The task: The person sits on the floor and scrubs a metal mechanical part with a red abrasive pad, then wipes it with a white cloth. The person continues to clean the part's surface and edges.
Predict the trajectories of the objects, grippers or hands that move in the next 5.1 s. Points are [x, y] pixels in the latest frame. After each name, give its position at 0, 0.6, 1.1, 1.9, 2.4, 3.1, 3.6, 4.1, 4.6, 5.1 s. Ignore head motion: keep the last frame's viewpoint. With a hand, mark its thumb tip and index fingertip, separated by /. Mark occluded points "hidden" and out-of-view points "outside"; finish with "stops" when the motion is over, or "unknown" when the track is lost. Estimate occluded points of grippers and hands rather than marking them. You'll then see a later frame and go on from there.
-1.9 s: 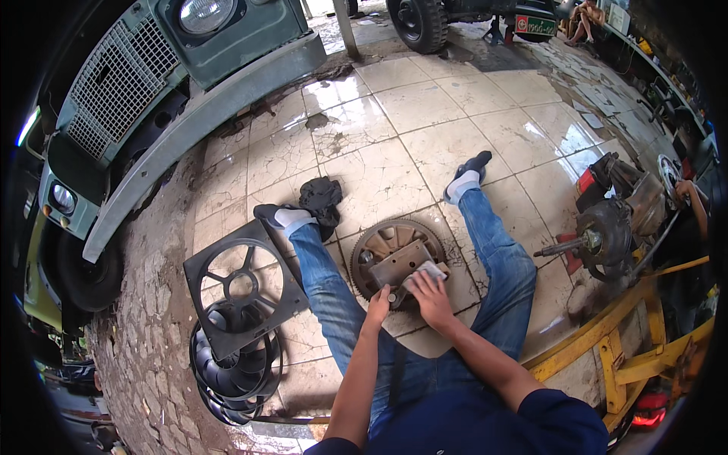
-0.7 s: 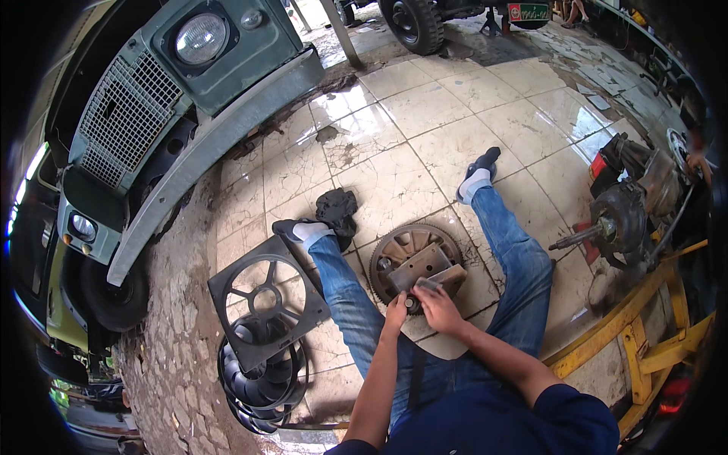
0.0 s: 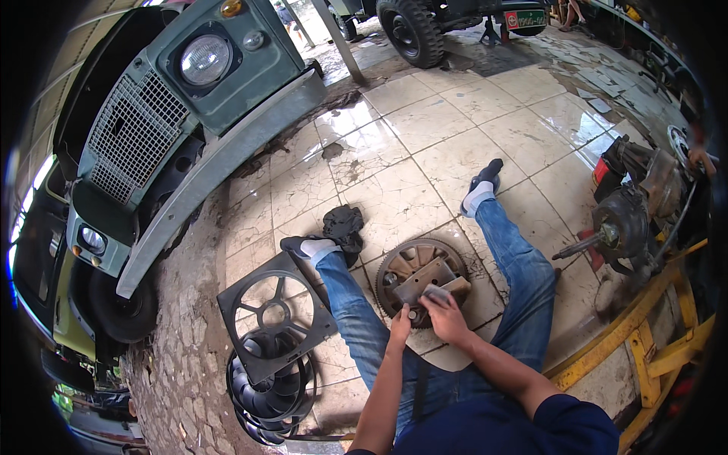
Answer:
folded whitish abrasive pad: [437, 295] [461, 277] [455, 281] [432, 300] [434, 301] [462, 277] [462, 277] [454, 285] [444, 287] [438, 285]
bent metal bracket with holes and bushing: [441, 296] [434, 300] [433, 302] [445, 296] [446, 293] [436, 298] [436, 298] [435, 299] [428, 302] [422, 306]
right hand: [433, 313]/[425, 298] [449, 296]/[446, 279] [448, 298]/[443, 283] [431, 319]/[424, 305] [430, 320]/[423, 304] [454, 298]/[447, 284] [455, 295]/[450, 278] [448, 302]/[441, 285] [436, 307]/[429, 293] [430, 306]/[425, 290]

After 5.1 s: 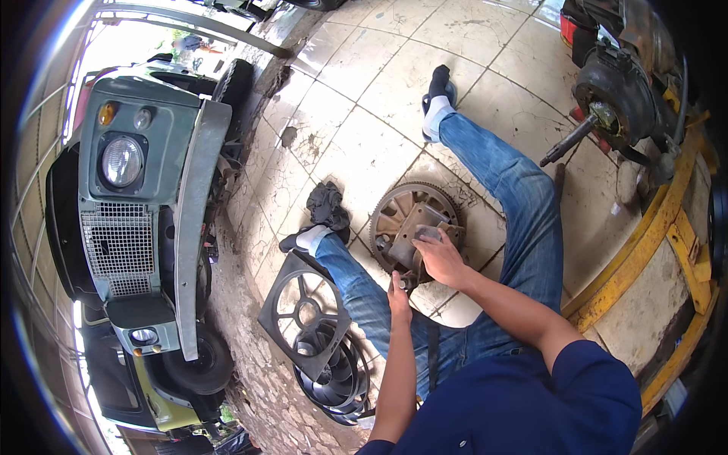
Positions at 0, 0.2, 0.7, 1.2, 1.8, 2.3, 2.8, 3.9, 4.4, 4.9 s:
folded whitish abrasive pad: [428, 234] [415, 257] [415, 259] [414, 259] [422, 245] [424, 238] [422, 241] [419, 246] [416, 255] [420, 255]
bent metal bracket with holes and bushing: [423, 257] [431, 243] [425, 248] [429, 248] [435, 245] [418, 260] [417, 260] [430, 241] stops
right hand: [426, 260]/[415, 245] [417, 278]/[405, 266] [413, 280]/[405, 268] [417, 279]/[405, 269] [423, 266]/[411, 254] [423, 262]/[412, 252] [421, 260]/[410, 250] [421, 269]/[409, 258] [421, 275]/[408, 264] [426, 271]/[413, 263]

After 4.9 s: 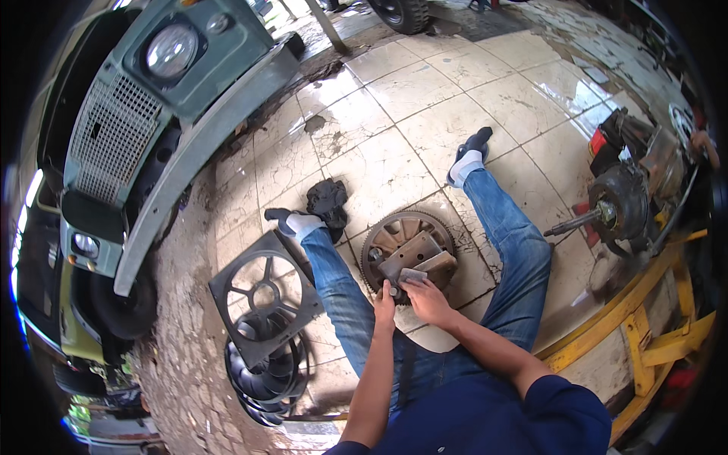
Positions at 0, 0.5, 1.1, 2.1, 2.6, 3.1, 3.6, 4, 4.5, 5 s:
folded whitish abrasive pad: [413, 276] [420, 273] [445, 253] [449, 257] [444, 255] [425, 269] [420, 273] [429, 265] [427, 265] [431, 260]
right hand: [414, 294]/[404, 282] [426, 287]/[416, 277] [440, 271]/[431, 257] [439, 277]/[431, 264] [440, 276]/[431, 262] [425, 292]/[414, 278] [423, 294]/[414, 279] [428, 291]/[417, 277] [421, 285]/[414, 273] [413, 291]/[408, 281]

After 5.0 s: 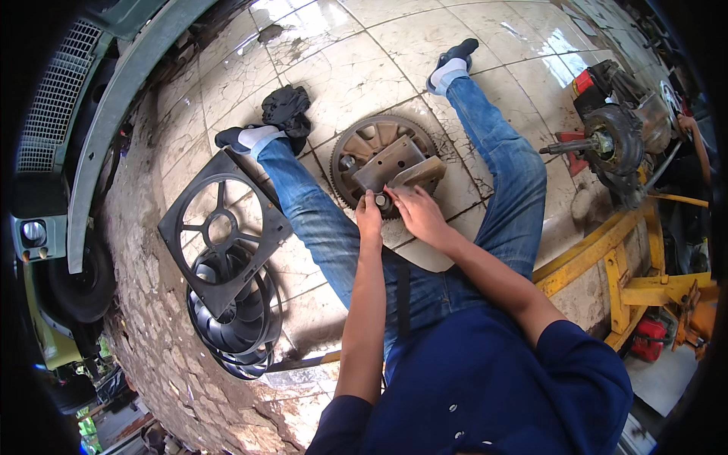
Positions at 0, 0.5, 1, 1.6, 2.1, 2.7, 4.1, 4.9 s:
folded whitish abrasive pad: [417, 167] [420, 162] [426, 160] [430, 161] [425, 171] [399, 194] hidden hidden
bent metal bracket with holes and bushing: [411, 179] [403, 186] [403, 185] [402, 182] [404, 182] [409, 182] [415, 215] [414, 216]
left hand: [369, 189]/[379, 190] [371, 190]/[379, 191] [366, 189]/[377, 191] [365, 186]/[375, 183] [372, 187]/[363, 187] [369, 193]/[365, 195] [385, 202]/[379, 199] [357, 170]/[340, 163]
right hand: [399, 202]/[392, 190] [416, 188]/[410, 173] [420, 186]/[414, 169] [428, 189]/[423, 168] [428, 187]/[425, 170] [406, 210]/[396, 195] [429, 187]/[422, 171] [419, 200]/[411, 190]

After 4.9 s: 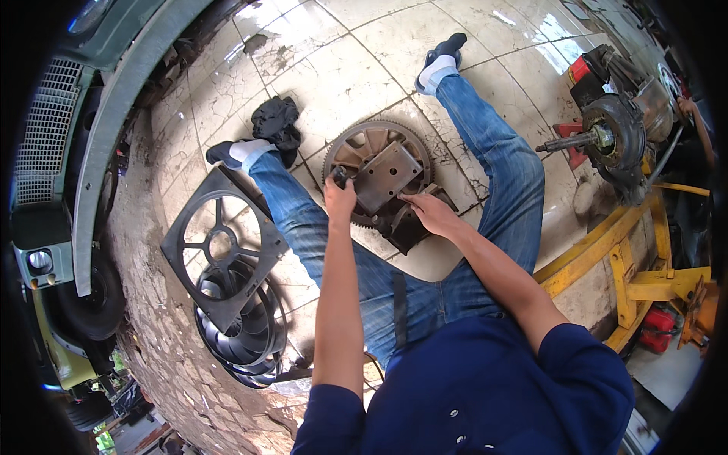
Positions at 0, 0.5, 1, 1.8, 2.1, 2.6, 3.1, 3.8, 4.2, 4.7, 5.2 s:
folded whitish abrasive pad: hidden hidden [402, 183] [409, 183] [402, 193] [398, 195] [408, 182] [406, 184] [392, 202] stops
bent metal bracket with holes and bushing: [382, 177] [378, 177] [381, 189] [391, 202] [392, 202] [388, 203] [390, 204] [387, 207] [394, 201] stops
left hand: [350, 179]/[332, 174] [350, 171]/[337, 173] [361, 189]/[347, 184] [371, 199]/[366, 197] [369, 197]/[365, 193] [371, 197]/[365, 192] [361, 197]/[367, 194] stops
right hand: [413, 207]/[404, 197] [421, 201]/[412, 189] [407, 204]/[393, 188] [413, 203]/[403, 186] [406, 212]/[394, 197] [406, 214]/[393, 197] [410, 206]/[399, 189] [414, 205]/[400, 188] [403, 221]/[387, 207] [404, 216]/[390, 200] [405, 216]/[392, 201]

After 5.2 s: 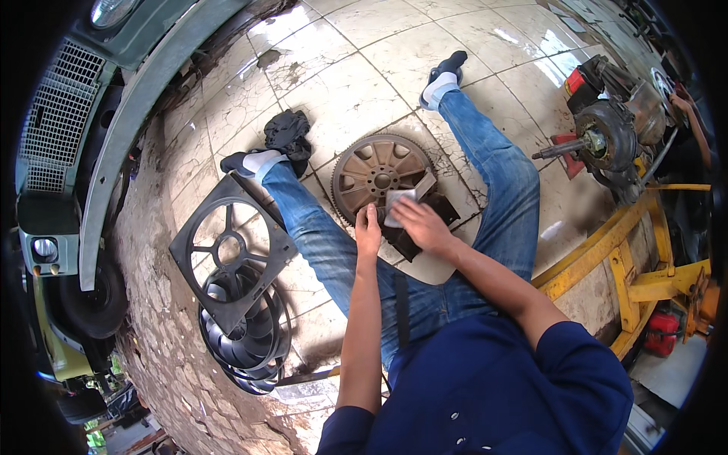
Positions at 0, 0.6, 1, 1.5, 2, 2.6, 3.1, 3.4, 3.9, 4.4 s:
folded whitish abrasive pad: [399, 206] [428, 180] [419, 188] [410, 200] [408, 193] [408, 194] [411, 192] [400, 201] [417, 187] [407, 198]
left hand: [370, 204]/[376, 203] [369, 204]/[373, 201] [381, 208]/[372, 198] [380, 211]/[370, 203] stops
right hand: [410, 222]/[398, 208] [427, 203]/[419, 186] [420, 210]/[411, 193] [414, 219]/[404, 203] [411, 215]/[402, 199] [403, 212]/[399, 195] [414, 212]/[405, 196] [406, 221]/[396, 205] [417, 209]/[408, 194] [415, 216]/[402, 201]

